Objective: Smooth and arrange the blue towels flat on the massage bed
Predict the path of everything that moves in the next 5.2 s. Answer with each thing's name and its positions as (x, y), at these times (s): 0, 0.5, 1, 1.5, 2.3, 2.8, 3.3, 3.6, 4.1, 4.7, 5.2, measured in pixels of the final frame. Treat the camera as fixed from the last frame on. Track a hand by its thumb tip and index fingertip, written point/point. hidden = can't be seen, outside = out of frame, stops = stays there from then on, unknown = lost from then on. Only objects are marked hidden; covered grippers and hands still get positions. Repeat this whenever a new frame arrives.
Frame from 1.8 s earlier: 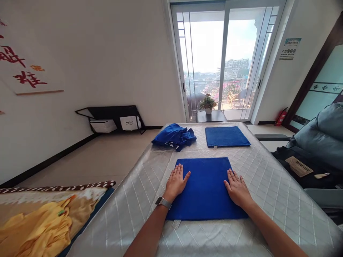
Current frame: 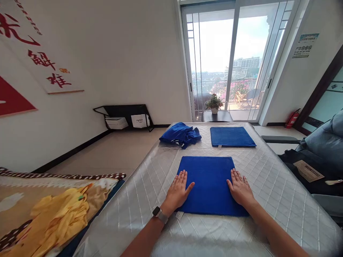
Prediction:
left hand: (193, 185)/(187, 173) (193, 186)/(187, 174) (213, 193)/(208, 176) (219, 194)/(215, 178) (189, 195)/(184, 179) (237, 214)/(235, 191) (197, 206)/(194, 186) (188, 206)/(183, 187) (186, 204)/(177, 187) (235, 187)/(229, 173) (194, 173)/(188, 164)
right hand: (228, 181)/(231, 171) (228, 196)/(233, 183) (230, 196)/(234, 184) (230, 197)/(234, 183) (231, 205)/(234, 190) (233, 208)/(234, 193) (233, 208)/(235, 192) (233, 208)/(234, 193) (228, 185)/(231, 174) stops

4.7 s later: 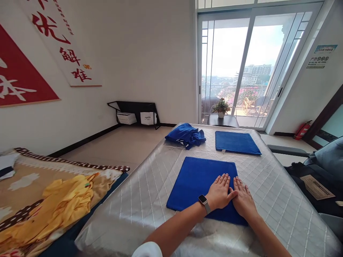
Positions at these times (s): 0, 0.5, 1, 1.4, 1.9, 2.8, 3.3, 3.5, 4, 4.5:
left hand: (236, 194)/(231, 179) (196, 174)/(190, 165) (193, 175)/(187, 165) (191, 173)/(186, 165) (234, 180)/(234, 175) (193, 163)/(189, 157) (193, 163)/(188, 157) (201, 164)/(195, 158) (233, 164)/(235, 162) (224, 162)/(222, 159)
right hand: (231, 191)/(234, 181) (230, 190)/(234, 180) (228, 180)/(232, 171) unknown

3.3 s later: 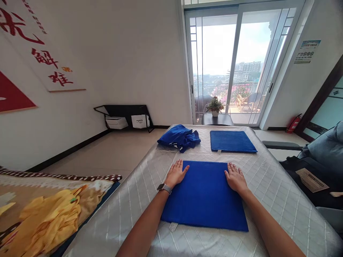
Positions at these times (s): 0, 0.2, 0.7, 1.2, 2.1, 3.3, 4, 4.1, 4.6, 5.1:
left hand: (188, 167)/(182, 161) (196, 168)/(190, 161) (229, 164)/(231, 162) (220, 163)/(218, 160) (190, 163)/(187, 159) (232, 170)/(229, 162) (193, 164)/(189, 158) (192, 164)/(188, 158) (194, 164)/(189, 156) (237, 183)/(233, 171)

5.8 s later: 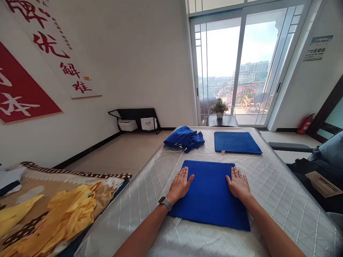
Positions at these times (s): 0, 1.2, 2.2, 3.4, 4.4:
left hand: (193, 178)/(188, 168) (190, 178)/(184, 169) (202, 187)/(199, 175) (191, 190)/(188, 176) (207, 205)/(205, 187)
right hand: (227, 176)/(233, 168) (228, 188)/(234, 178) (228, 189)/(233, 178) (230, 204)/(235, 190) (230, 204)/(235, 190)

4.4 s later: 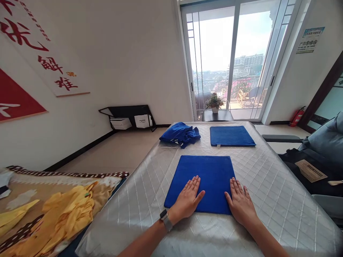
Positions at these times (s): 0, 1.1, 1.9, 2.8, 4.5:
blue towel: (203, 183) (203, 183) (203, 183) (200, 183) (239, 200)
left hand: (204, 195)/(202, 180) (215, 208)/(213, 186) (181, 209)/(182, 190) (168, 211)/(169, 209) (185, 164)/(189, 161)
right hand: (226, 194)/(230, 181) (228, 206)/(232, 191) (227, 206)/(232, 191) (238, 211)/(235, 215) (293, 167)/(281, 162)

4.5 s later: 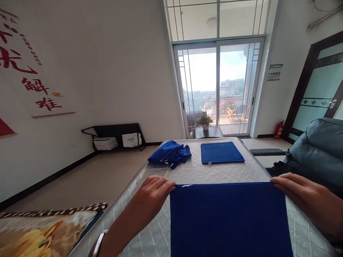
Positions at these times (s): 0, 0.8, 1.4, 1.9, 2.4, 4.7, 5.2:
blue towel: (229, 225) (221, 147) (222, 151) stops
blue towel: (171, 153) (171, 153) (171, 153) (171, 153) (171, 153) outside (144, 253)
left hand: (172, 188)/(178, 185) (204, 154)/(204, 154) (204, 161)/(205, 162) (211, 164)/(212, 158) (207, 164)/(206, 163) unknown
right hand: (273, 182)/(263, 178) (241, 150)/(239, 150) (243, 160)/(240, 159) (237, 160)/(235, 155) (236, 162)/(234, 157) (213, 180)/(213, 178) unknown

